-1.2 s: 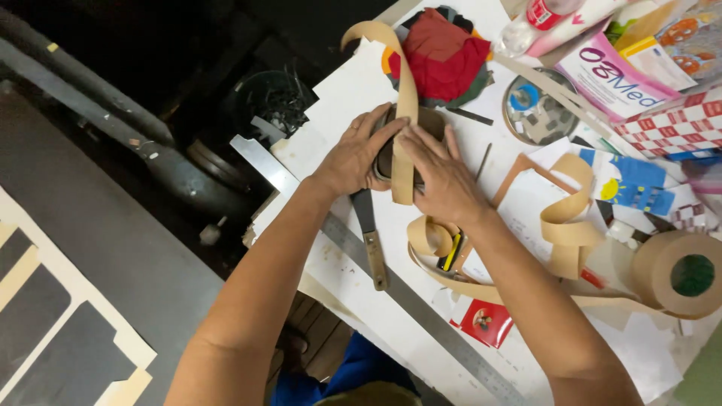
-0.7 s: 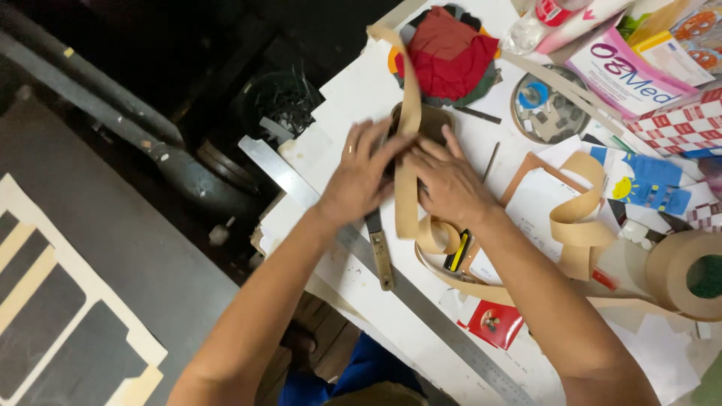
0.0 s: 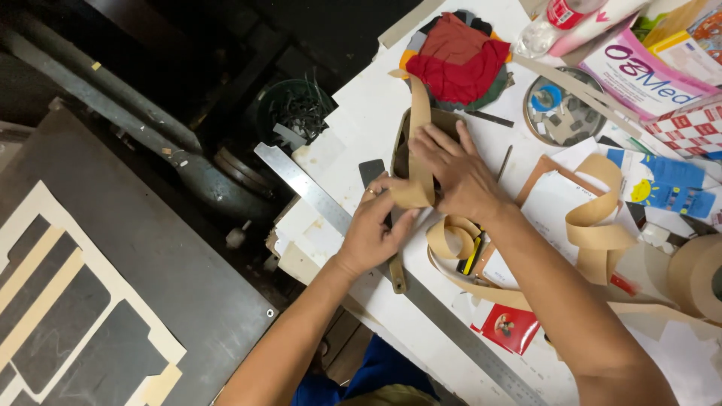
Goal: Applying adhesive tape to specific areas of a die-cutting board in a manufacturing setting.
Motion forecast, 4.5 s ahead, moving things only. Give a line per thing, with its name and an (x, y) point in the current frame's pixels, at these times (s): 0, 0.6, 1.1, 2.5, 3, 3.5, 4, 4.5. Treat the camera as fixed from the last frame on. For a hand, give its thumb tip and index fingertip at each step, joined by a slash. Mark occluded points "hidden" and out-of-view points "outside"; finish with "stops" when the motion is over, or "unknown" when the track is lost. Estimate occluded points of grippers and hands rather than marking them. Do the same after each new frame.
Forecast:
long strip of brown paper tape: (420, 152) (427, 197) (382, 213) outside outside outside outside outside
left hand: (415, 215)/(418, 197) (399, 223)/(398, 210) (361, 220)/(357, 203) outside outside outside outside outside
right hand: (428, 187)/(414, 150) (429, 197)/(416, 147) (441, 191)/(420, 149) outside outside outside/(73, 405) (99, 365)/(100, 363) (98, 351)/(97, 343)

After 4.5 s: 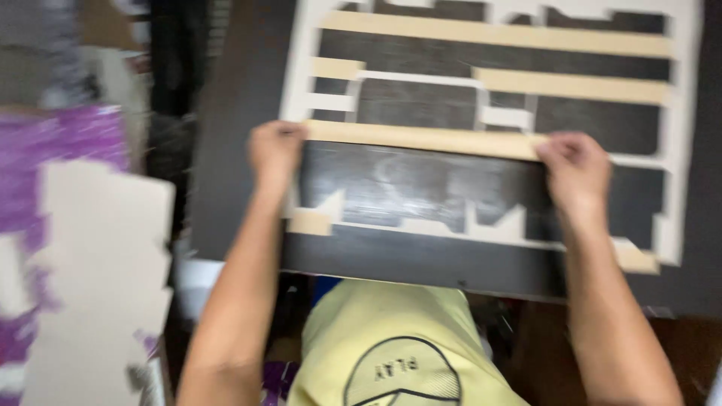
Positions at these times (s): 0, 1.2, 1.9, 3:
right hand: (540, 147)/(548, 142) (542, 128)/(545, 134) (538, 150)/(544, 153) (525, 150)/(531, 153)

